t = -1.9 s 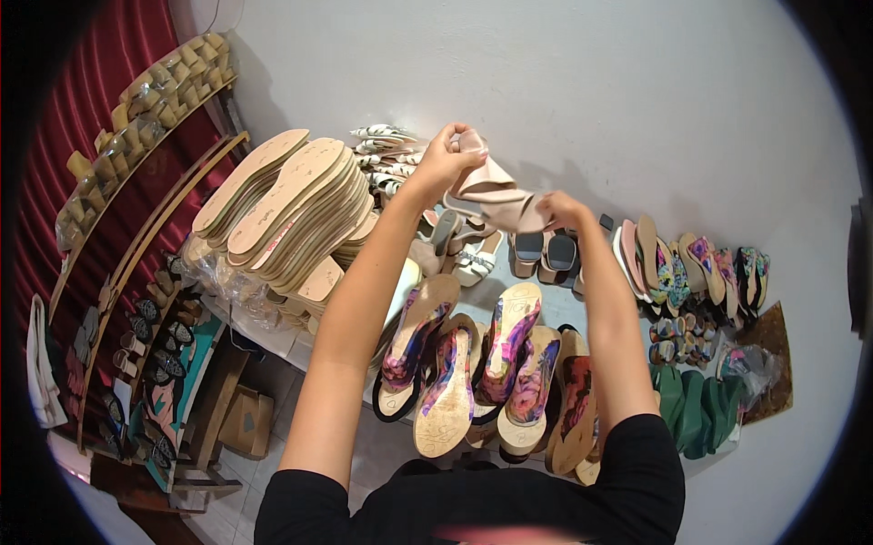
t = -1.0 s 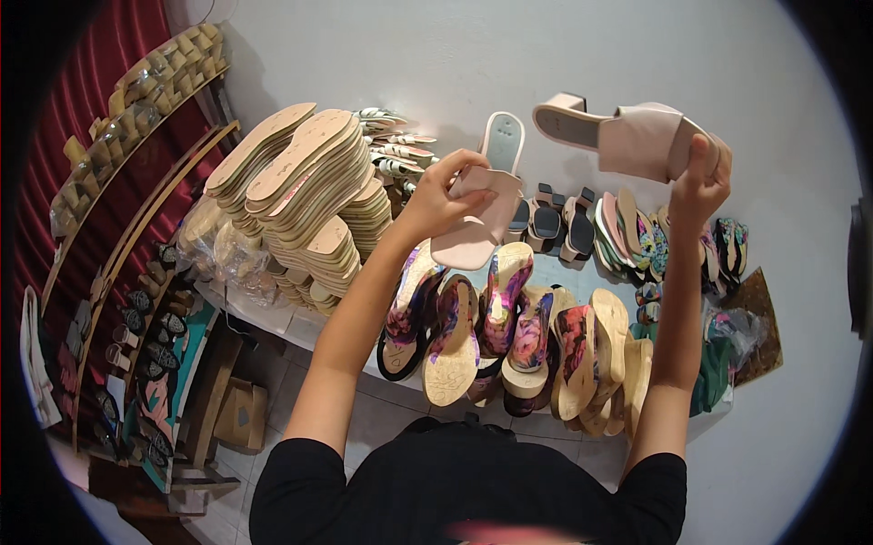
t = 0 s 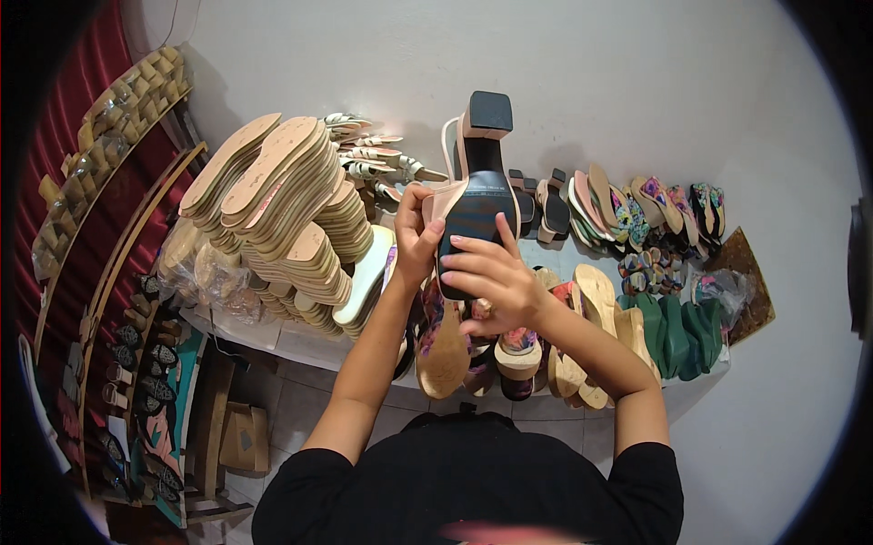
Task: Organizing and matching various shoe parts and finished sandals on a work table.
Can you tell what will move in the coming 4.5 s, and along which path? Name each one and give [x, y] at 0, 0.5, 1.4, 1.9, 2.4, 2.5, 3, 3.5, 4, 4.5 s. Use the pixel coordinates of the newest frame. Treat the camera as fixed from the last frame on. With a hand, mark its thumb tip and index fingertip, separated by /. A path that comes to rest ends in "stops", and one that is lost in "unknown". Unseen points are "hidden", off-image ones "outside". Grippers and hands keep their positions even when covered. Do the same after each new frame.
pale pink block-heel mule: [447, 184] [491, 194] [502, 218] [513, 191] [539, 135] [556, 142] [567, 178] [559, 184] [564, 189] [566, 189]
pale pink block-heel mule: [480, 198] [518, 228] [531, 231] [541, 192] [568, 139] [583, 142] [586, 187] [579, 194] [584, 197] [587, 198]
white strappy sandal: [443, 223] [443, 223] [443, 223] [443, 223] [443, 223] [443, 223] [443, 230] [446, 229] [439, 254] [444, 247]
left hand: [442, 221]/[436, 197] [476, 231]/[479, 206] [507, 278]/[490, 220] [512, 274]/[496, 194] [495, 147]/[476, 134] [491, 165]/[477, 158] [438, 230]/[435, 222] [434, 239]/[441, 226] [437, 248]/[432, 248] [445, 257]/[438, 250]
right hand: [458, 305]/[457, 266] [522, 212]/[522, 191] [536, 221]/[538, 192] [518, 172]/[521, 180] [548, 110]/[555, 112] [563, 117]/[570, 118] [572, 183]/[579, 171] [565, 195]/[571, 179] [572, 200]/[578, 182] [575, 202]/[578, 177]

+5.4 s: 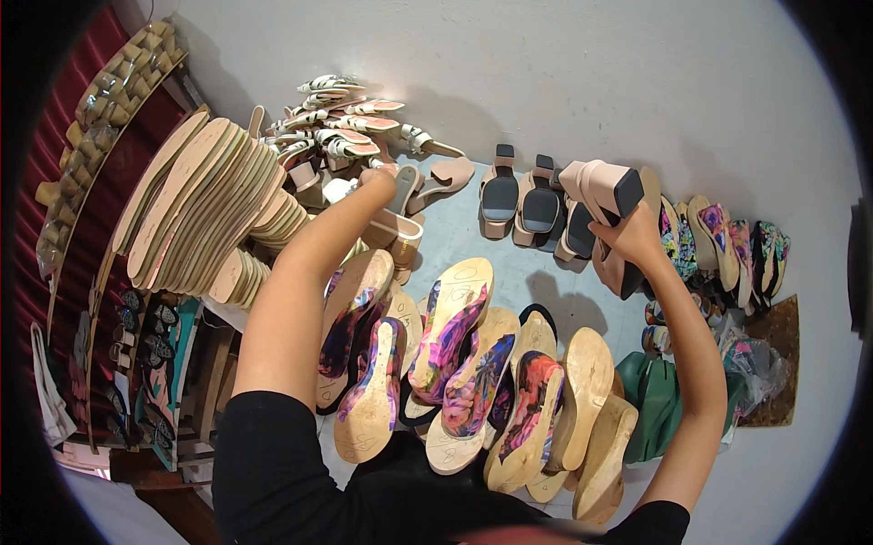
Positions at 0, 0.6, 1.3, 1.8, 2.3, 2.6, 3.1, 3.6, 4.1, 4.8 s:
pale pink block-heel mule: [584, 202] [561, 195] [419, 153] [372, 166] [420, 209] [425, 214] [432, 227] [398, 188] stops
pale pink block-heel mule: [614, 221] [580, 230] [359, 185] [273, 197] [360, 208] [380, 195] [398, 206] [329, 193] stops
white strappy sandal: [377, 213] [372, 220] [366, 228] stops
left hand: [373, 205]/[375, 191] [413, 174]/[405, 170] [228, 409]/[245, 389] [277, 409]/[280, 413] [293, 383]/[291, 390] [301, 376]/[306, 380] [275, 372]/[297, 376] [351, 335]/[360, 302] [363, 353]/[363, 306] [363, 353]/[370, 301]
right hand: [598, 226]/[610, 185] [586, 215]/[592, 186] [466, 120]/[491, 109] [450, 130]/[479, 120] [464, 200]/[487, 196] [458, 225]/[480, 217] [460, 236]/[485, 233] [430, 155]/[450, 172] [410, 182]/[429, 192] [400, 185]/[407, 188]

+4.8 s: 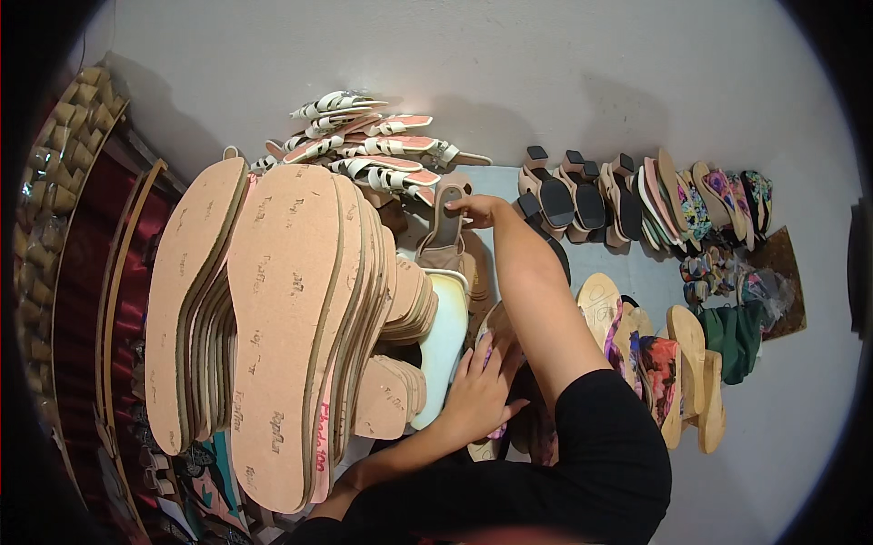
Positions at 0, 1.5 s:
beige heeled sandal: [457, 187] [455, 140]
beige sandal with grey insole: [443, 229] [448, 208]
right hand: [445, 208]/[445, 208] [461, 150]/[468, 144]

